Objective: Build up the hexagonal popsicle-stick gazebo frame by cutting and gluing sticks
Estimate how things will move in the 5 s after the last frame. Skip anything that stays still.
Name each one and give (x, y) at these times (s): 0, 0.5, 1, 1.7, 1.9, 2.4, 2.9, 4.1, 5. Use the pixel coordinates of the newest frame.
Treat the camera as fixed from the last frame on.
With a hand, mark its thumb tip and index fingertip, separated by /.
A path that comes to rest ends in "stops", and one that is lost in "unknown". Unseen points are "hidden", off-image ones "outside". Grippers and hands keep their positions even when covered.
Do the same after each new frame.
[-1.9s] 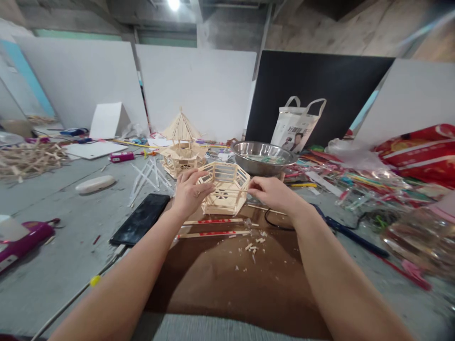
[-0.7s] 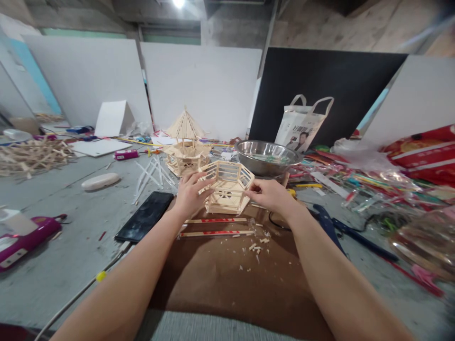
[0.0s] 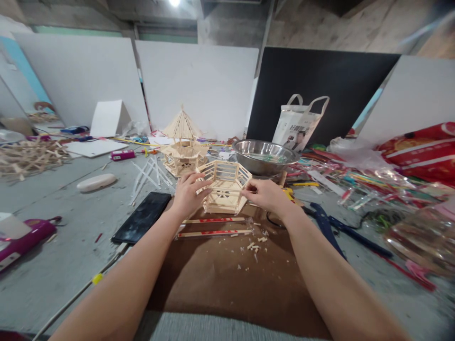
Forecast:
thin wooden stick: (226, 190) (226, 190) (225, 190) (248, 209) (249, 223) (244, 233) (242, 232) (242, 233) (233, 213)
dark blue cutting pliers: (325, 225) (325, 225) (325, 225) (325, 225) (325, 225) (325, 225) (325, 225) (325, 225) (334, 235)
left hand: (210, 189)/(211, 183) (210, 189)/(211, 184) (209, 189)/(211, 184) (244, 211)/(241, 209) (245, 228)/(240, 231) (239, 238)/(235, 243) (239, 239)/(233, 243) (235, 238)/(232, 244) (229, 215)/(230, 223)
right hand: (243, 192)/(248, 194) (243, 192)/(248, 194) (243, 191)/(248, 194) (253, 212)/(259, 215) (254, 230)/(259, 231) (248, 238)/(252, 240) (247, 239)/(250, 244) (246, 237)/(248, 242) (326, 236)/(332, 233)

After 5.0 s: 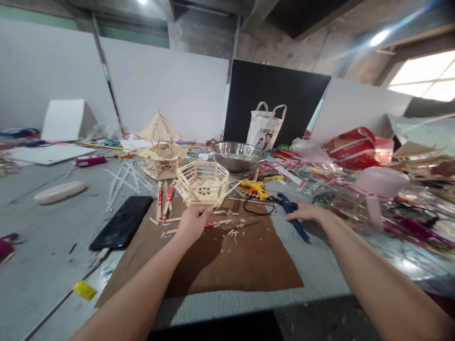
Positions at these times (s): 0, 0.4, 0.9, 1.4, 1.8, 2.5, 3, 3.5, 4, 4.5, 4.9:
thin wooden stick: (215, 206) (212, 203) (209, 204) (212, 215) (214, 216) hidden hidden hidden hidden hidden hidden
dark blue cutting pliers: (292, 213) (310, 201) (237, 213) (234, 219) (235, 220) (235, 220) (234, 220) (234, 218) (244, 228) (253, 242) (256, 244)
left hand: (211, 208)/(212, 215) (212, 204)/(214, 214) (211, 205)/(215, 211) (216, 213)/(218, 222) (217, 213)/(221, 221) (219, 213)/(219, 221) (219, 211)/(219, 220) (219, 211)/(222, 215) (225, 217)/(227, 223) (222, 232)/(224, 234) (224, 230)/(225, 232)
right hand: (288, 216)/(293, 213) (306, 208)/(304, 193) (241, 223)/(232, 203) (238, 230)/(231, 209) (238, 231)/(232, 210) (238, 230)/(234, 218) (237, 229)/(233, 218) (237, 227)/(231, 213) (245, 235)/(241, 234) (248, 251)/(254, 256) (248, 251)/(254, 255)

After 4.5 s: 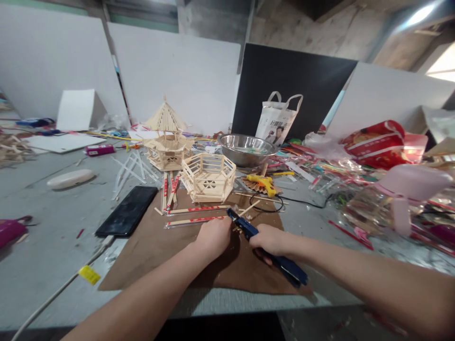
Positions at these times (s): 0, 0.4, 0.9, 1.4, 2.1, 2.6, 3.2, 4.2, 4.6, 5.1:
thin wooden stick: hidden hidden (221, 208) (218, 202) (210, 179) stops
dark blue cutting pliers: (259, 240) (261, 242) (270, 222) (258, 214) stops
left hand: (226, 227)/(228, 229) (229, 225)/(229, 227) (220, 209)/(222, 210) (218, 203)/(218, 205) (199, 184)/(199, 177) (201, 180)/(199, 179) stops
right hand: (253, 248)/(259, 254) (253, 248)/(259, 253) (265, 232)/(269, 213) (224, 201)/(223, 202) (220, 179)/(220, 180) stops

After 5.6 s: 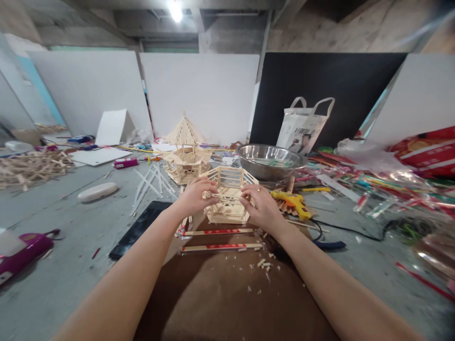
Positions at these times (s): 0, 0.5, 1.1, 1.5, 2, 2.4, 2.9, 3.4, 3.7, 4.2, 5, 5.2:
thin wooden stick: (230, 197) (229, 197) (227, 197) (227, 197) (227, 197) (227, 197) (227, 197) (228, 197) (228, 197) (231, 252) (244, 269) (244, 269)
left hand: (220, 200)/(217, 195) (208, 193)/(213, 191) (209, 185)/(197, 197) (209, 185)/(202, 198) (209, 184)/(205, 197) (210, 184)/(205, 197) (210, 184)/(206, 197) (209, 186)/(206, 196) (208, 186)/(205, 196) (196, 182)/(197, 186) (200, 187)/(203, 183) (200, 188)/(202, 187)
right hand: (242, 200)/(242, 200) (243, 199)/(243, 199) (243, 197)/(243, 198) (243, 197)/(243, 199) (243, 198)/(243, 198) (243, 198)/(243, 199) (243, 198)/(242, 199) (243, 198)/(243, 199) (244, 197)/(243, 198) (250, 243)/(252, 249) (272, 234)/(264, 225) (254, 207)/(251, 194)

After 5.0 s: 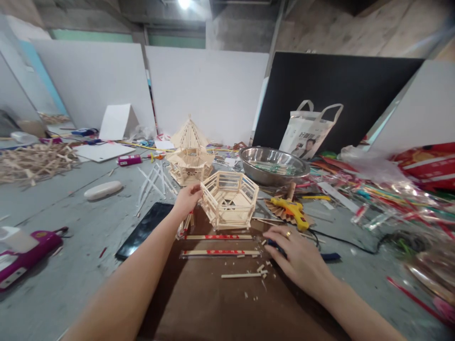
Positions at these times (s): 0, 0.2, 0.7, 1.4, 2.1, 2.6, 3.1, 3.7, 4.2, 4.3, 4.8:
yellow hot glue gun: (292, 210) (292, 210) (292, 210) (292, 210) (292, 210) (291, 208) (286, 181) (245, 182) (242, 181) stops
left hand: (202, 192)/(206, 187) (203, 193)/(205, 192) (208, 201)/(207, 200) (224, 211)/(219, 209) (218, 204)/(202, 214) (239, 240)/(242, 205) (234, 231)/(235, 202) stops
right hand: (270, 245)/(263, 235) (254, 217)/(252, 203) (261, 198)/(254, 194) (229, 206)/(227, 202) (308, 215)/(310, 218) (292, 212)/(296, 218) (287, 198)/(298, 198) (246, 191)/(249, 190) (242, 189)/(245, 188) stops

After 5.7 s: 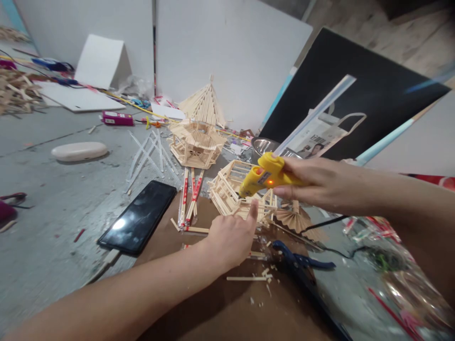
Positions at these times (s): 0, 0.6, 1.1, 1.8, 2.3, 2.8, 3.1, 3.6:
yellow hot glue gun: (266, 174) (261, 181) (265, 179) (273, 179) stops
right hand: (274, 194)/(276, 188) (267, 196)/(268, 192) (273, 195)/(275, 192) (281, 194)/(274, 187) (286, 194)/(270, 182) (283, 193)/(271, 182) stops

